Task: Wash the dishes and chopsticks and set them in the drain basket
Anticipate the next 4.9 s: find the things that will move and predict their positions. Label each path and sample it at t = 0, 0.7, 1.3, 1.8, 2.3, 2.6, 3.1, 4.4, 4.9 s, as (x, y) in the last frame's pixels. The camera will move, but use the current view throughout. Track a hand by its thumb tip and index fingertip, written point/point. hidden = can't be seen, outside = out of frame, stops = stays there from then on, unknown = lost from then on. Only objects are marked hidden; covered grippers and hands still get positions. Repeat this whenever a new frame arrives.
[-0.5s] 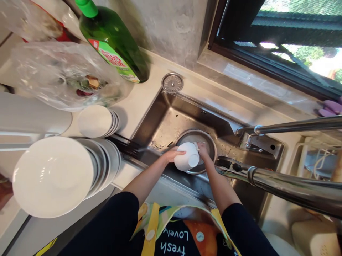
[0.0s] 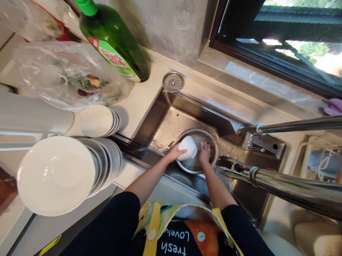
white dishcloth: (200, 149) (195, 141) (197, 145) (197, 149) (197, 152) (199, 145) (184, 146) hidden (197, 149)
left hand: (188, 151)/(186, 145) (188, 157)/(188, 152) (190, 157)/(191, 153) (188, 158)/(191, 153) (187, 151)/(187, 147) (186, 145)/(185, 143) (188, 148)/(187, 147) (187, 151)/(189, 149) (186, 146)/(184, 144)
right hand: (200, 150)/(197, 146) (195, 138)/(192, 138) (192, 137)/(192, 137) (197, 144)/(193, 146) (199, 150)/(197, 144) (200, 147)/(200, 144) (187, 146)/(184, 142) (199, 144)/(195, 149) (195, 155)/(194, 146)

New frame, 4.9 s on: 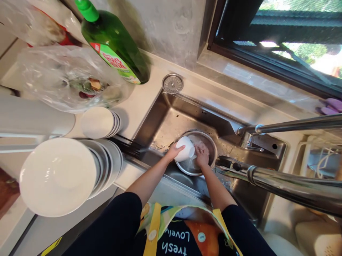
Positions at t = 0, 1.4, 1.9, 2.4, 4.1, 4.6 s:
small white bowl: (185, 149) (190, 156) (190, 153) (188, 148) (191, 147) (187, 149)
white dishcloth: (197, 149) hidden hidden (202, 137) hidden (199, 142)
left hand: (186, 146)/(185, 145) (190, 149)/(190, 150) (189, 153)/(190, 151) (189, 148)/(188, 145) (190, 153)/(192, 150) (186, 144)/(186, 144)

